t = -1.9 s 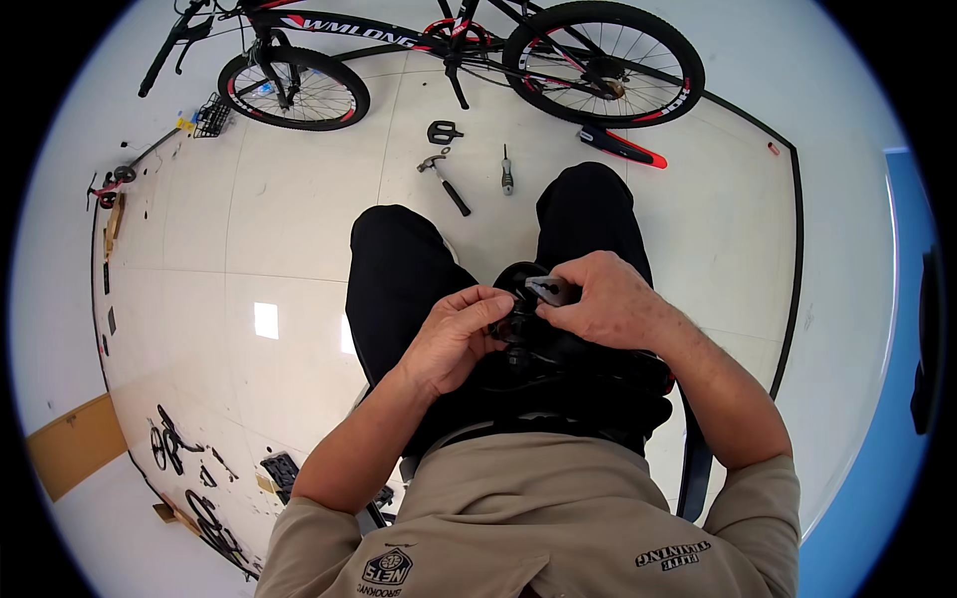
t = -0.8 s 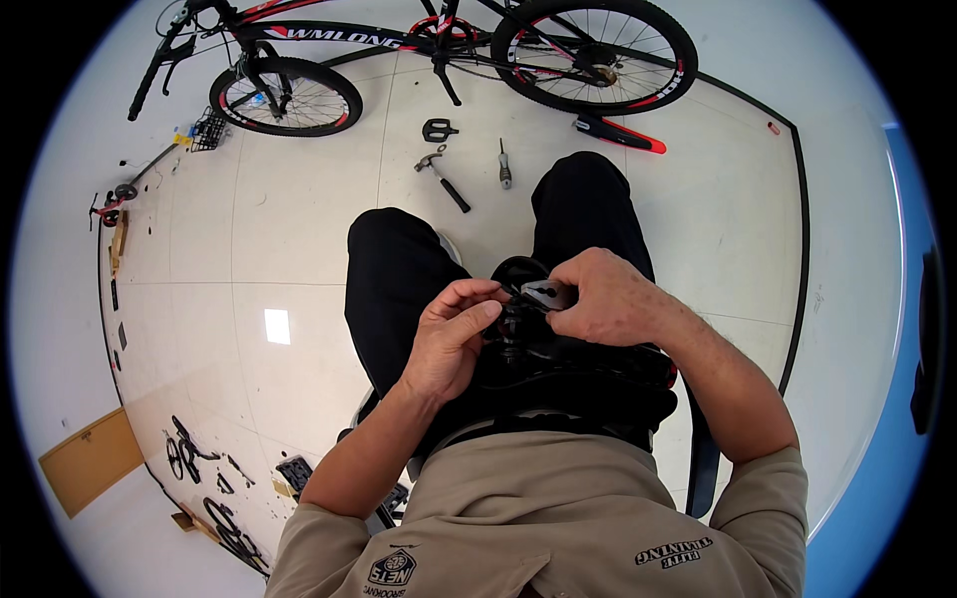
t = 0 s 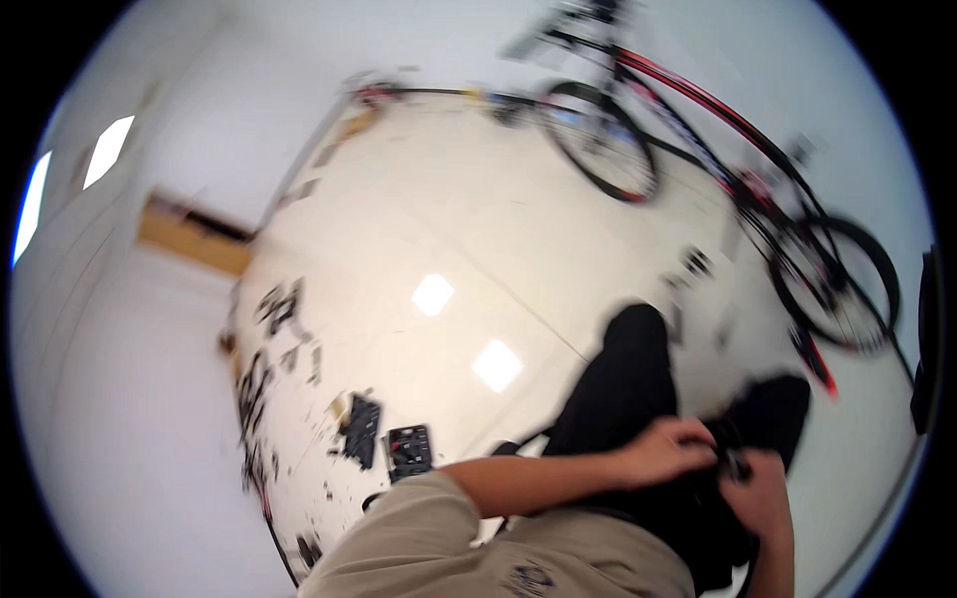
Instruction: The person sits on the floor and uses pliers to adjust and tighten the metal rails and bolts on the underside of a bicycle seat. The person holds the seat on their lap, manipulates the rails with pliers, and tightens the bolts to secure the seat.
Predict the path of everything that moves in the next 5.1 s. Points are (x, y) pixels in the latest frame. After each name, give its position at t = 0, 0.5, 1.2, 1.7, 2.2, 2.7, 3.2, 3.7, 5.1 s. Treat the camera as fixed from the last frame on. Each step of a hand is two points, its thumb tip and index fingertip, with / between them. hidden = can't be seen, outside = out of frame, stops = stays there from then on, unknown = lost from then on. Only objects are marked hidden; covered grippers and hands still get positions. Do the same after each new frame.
black and red bicycle saddle: (724, 471) (724, 471) (724, 471) (694, 475) (690, 476) (691, 473) (695, 420) (699, 442) (687, 431)
yellow-handled pliers: (739, 468) (744, 458) (758, 446) hidden hidden hidden hidden hidden (727, 411)
black metal seat clamp: hidden hidden (651, 446) (647, 445) (639, 432) (647, 431) hidden hidden (605, 379)
left hand: (706, 458)/(710, 448) (715, 447)/(714, 437) (650, 434)/(670, 395) (642, 428)/(669, 390) (636, 406)/(657, 381) (649, 413)/(665, 401) (674, 403)/(691, 397) (685, 418)/(696, 403) (592, 353)/(613, 350)
right hand: (725, 475)/(734, 475) (732, 464)/(745, 463) (732, 437)/(728, 426) (701, 440)/(676, 425) (700, 437)/(685, 433) (696, 443)/(681, 441) (724, 424)/(695, 429) (721, 431)/(695, 433) (712, 423)/(693, 416)

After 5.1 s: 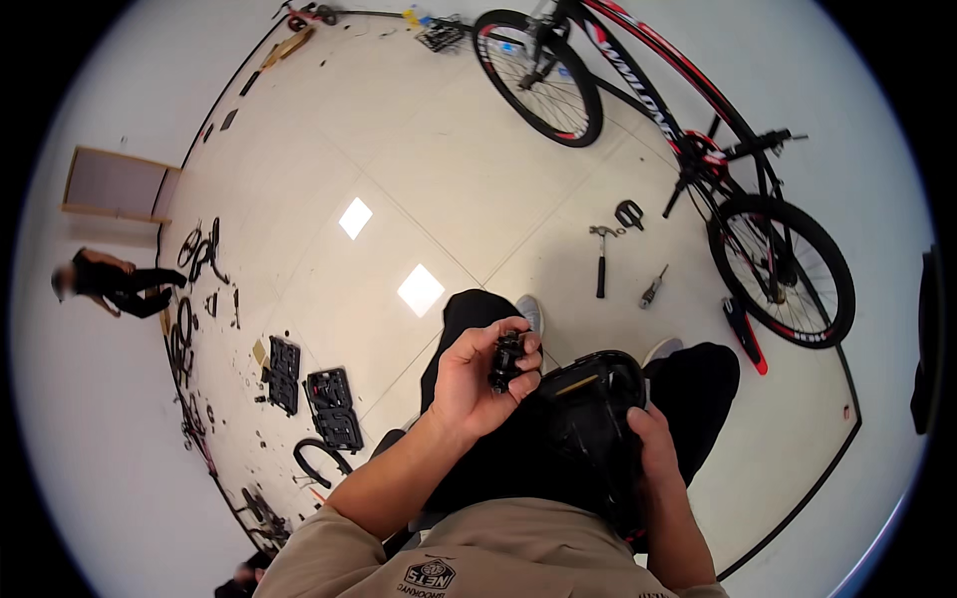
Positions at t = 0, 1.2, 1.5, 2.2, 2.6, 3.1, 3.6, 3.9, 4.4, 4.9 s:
black and red bicycle saddle: (598, 419) (506, 376) (626, 332) (556, 336) (560, 317) (606, 272) (466, 202) (465, 173) (538, 171) (525, 227)
yellow-handled pliers: (648, 401) (577, 395) (610, 381) (524, 414) (525, 396) (584, 333) hidden hidden hidden hidden
black metal seat clamp: (507, 360) (372, 412) (368, 409) (379, 405) (382, 405) (445, 357) (458, 348) (467, 342) (482, 331) (486, 349)
left hand: (493, 330)/(520, 328) (348, 396)/(365, 380) (347, 390)/(362, 375) (358, 385)/(374, 372) (360, 389)/(375, 375) (426, 331)/(439, 329) (445, 294)/(459, 296) (427, 308)/(445, 301) (459, 293)/(471, 309) (467, 299)/(481, 312)
right hand: (628, 413)/(611, 396) (555, 351)/(543, 349) (662, 291)/(615, 297) (552, 329)/(486, 315) (546, 312)/(480, 306) (590, 281)/(551, 272) (507, 228)/(484, 247) (514, 207)/(486, 221) (564, 202)/(529, 208) (561, 225)/(549, 232)

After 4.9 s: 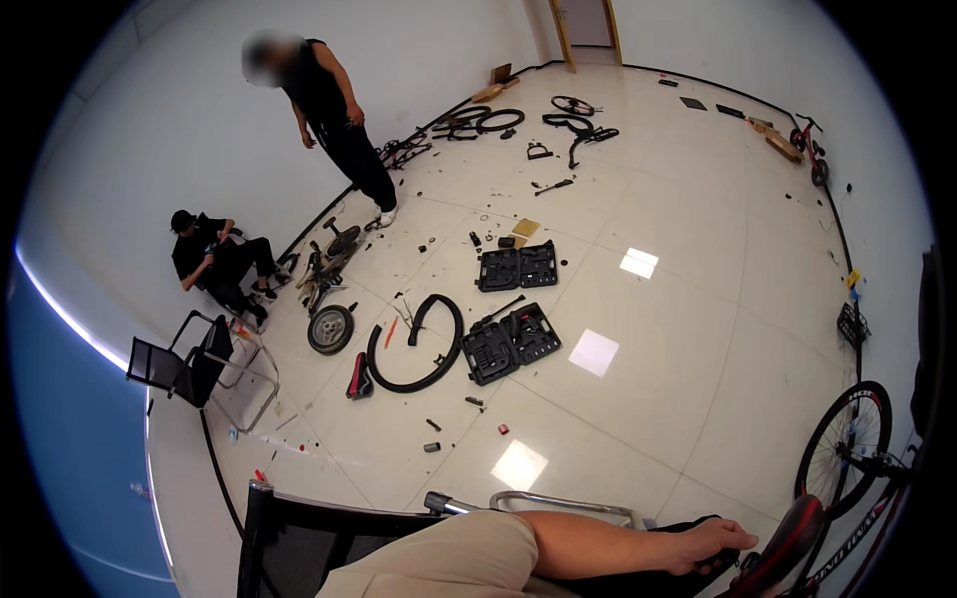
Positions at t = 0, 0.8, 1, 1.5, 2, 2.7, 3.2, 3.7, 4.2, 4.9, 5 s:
black and red bicycle saddle: (787, 547) (765, 530) (766, 531) (760, 532) (766, 577) (715, 550) (685, 562) (697, 572) stops
yellow-handled pliers: hidden (764, 581) (759, 597) (732, 592) outside (700, 589) (681, 585) outside (721, 588) outside outside
black metal seat clamp: (715, 561) (704, 551) (704, 550) (702, 549) (707, 544) (723, 506) (717, 526) (717, 543) (714, 552) (723, 567) (725, 568)
left hand: (755, 541)/(741, 548) (738, 527)/(721, 543) (737, 523)/(727, 542) (739, 516)/(727, 541) (720, 530)/(735, 529) (736, 489)/(749, 489) (722, 533)/(734, 521) (716, 539)/(742, 521) (714, 552)/(744, 517) (703, 565)/(741, 541) (705, 565)/(737, 547)
right hand: (785, 565)/(776, 554) (773, 555)/(781, 547) (774, 573)/(777, 561) (722, 579)/(740, 566) outside/(739, 597) (688, 579)/(685, 580) (669, 579)/(665, 584) (715, 583)/(724, 573) (717, 571)/(718, 565) (730, 582)/(730, 576) (733, 584)/(734, 578)

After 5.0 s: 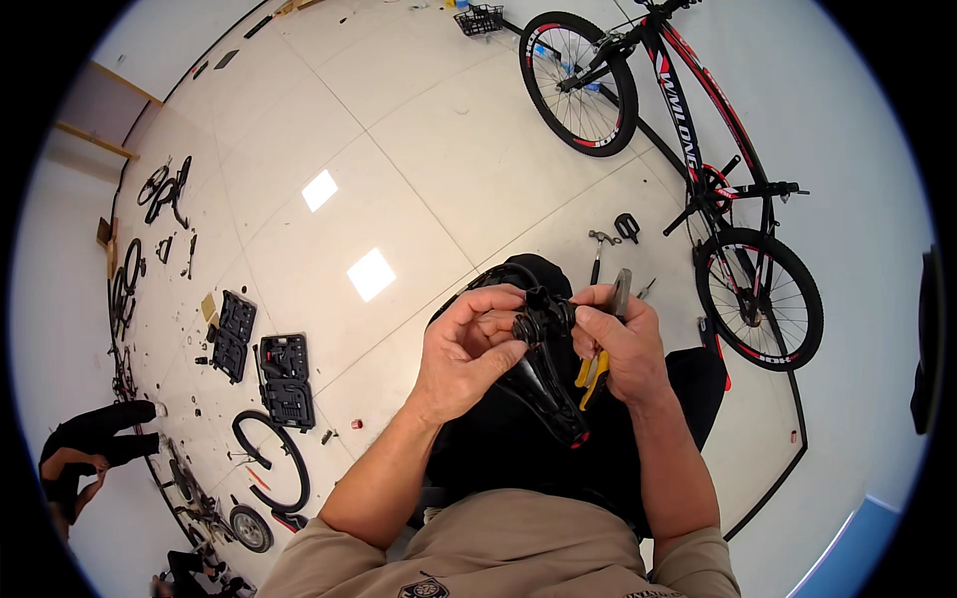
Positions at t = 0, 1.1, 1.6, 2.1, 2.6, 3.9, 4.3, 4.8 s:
left hand: (517, 347)/(517, 297) (519, 335)/(517, 315) (528, 343)/(532, 317) (534, 346)/(532, 320) (535, 351)/(528, 324) (532, 360)/(509, 297) (519, 350)/(502, 306) (521, 353)/(510, 310)

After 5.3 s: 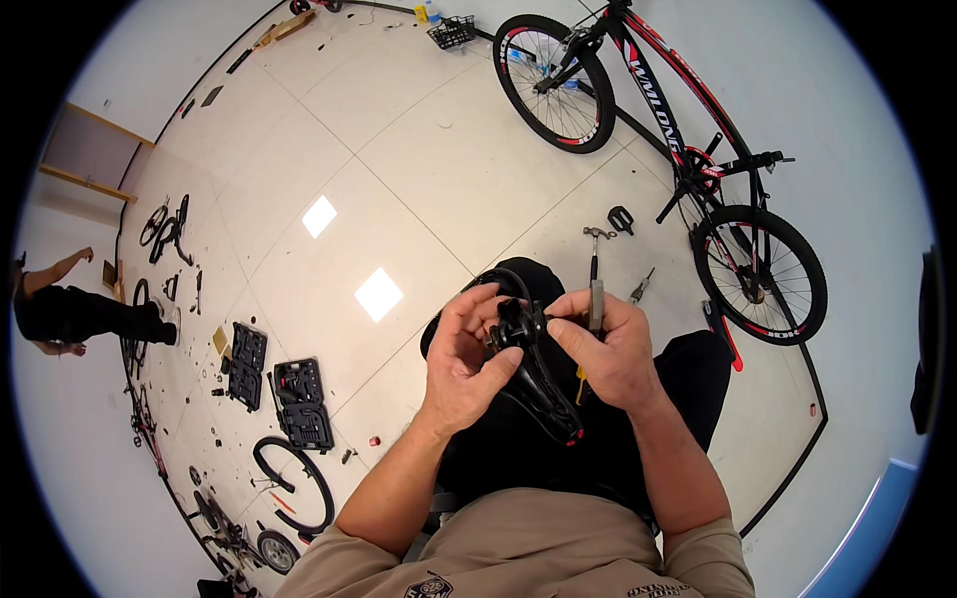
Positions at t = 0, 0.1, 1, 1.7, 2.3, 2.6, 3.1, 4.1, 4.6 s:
yellow-handled pliers: (594, 329) (588, 333) (581, 335) (581, 354) (582, 352) (586, 347) (590, 344) (587, 346) (596, 344)
left hand: (519, 353)/(503, 296) (519, 354)/(505, 296) (511, 341)/(503, 297) (509, 341)/(511, 305) (509, 339)/(503, 295) (506, 334)/(501, 290) (507, 340)/(513, 294) (498, 343)/(505, 296) (510, 351)/(502, 299)
right hand: (554, 324)/(552, 319) (550, 328)/(549, 323) (543, 328)/(546, 335) (546, 327)/(552, 333) (550, 326)/(548, 334) (551, 333)/(541, 336) (545, 346)/(538, 336) (537, 350)/(535, 336) (548, 343)/(545, 329)

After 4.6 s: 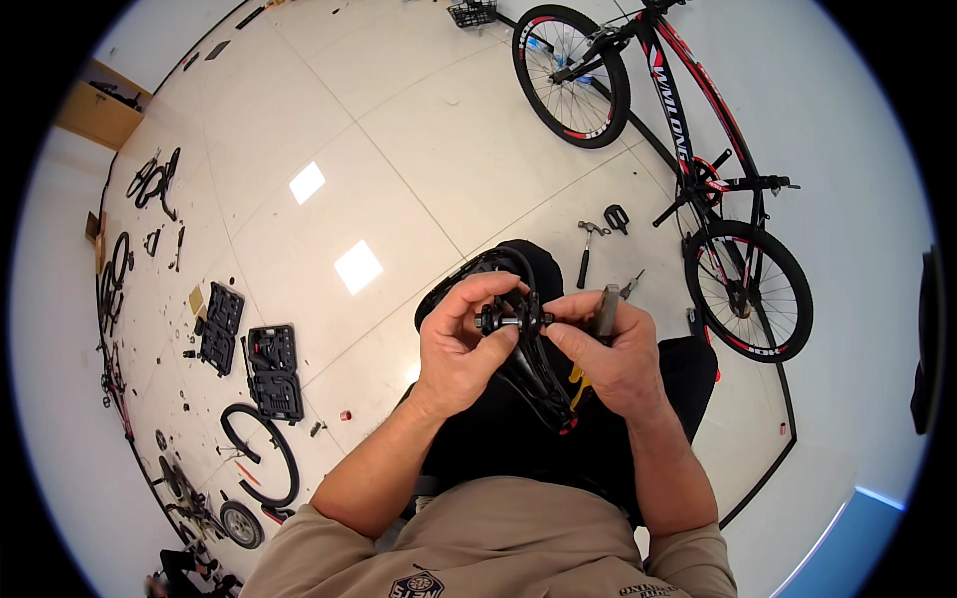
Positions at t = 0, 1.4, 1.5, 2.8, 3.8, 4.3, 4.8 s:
yellow-handled pliers: (601, 335) (586, 352) (588, 348) (580, 398) (579, 407) (584, 400) (597, 334)
black metal seat clamp: (513, 318) (514, 315) (510, 313) (504, 354) (510, 359) (513, 351) (525, 346)
left hand: (512, 333)/(510, 278) (510, 319)/(509, 274) (505, 315)/(502, 270) (494, 361)/(514, 334) (500, 361)/(532, 344) (501, 355)/(529, 331) (511, 348)/(529, 312)
right hand: (553, 328)/(551, 313) (557, 322)/(552, 314) (573, 323)/(565, 302) (609, 427)/(586, 431) (617, 435)/(570, 407) (618, 431)/(575, 395) (558, 375)/(567, 340)

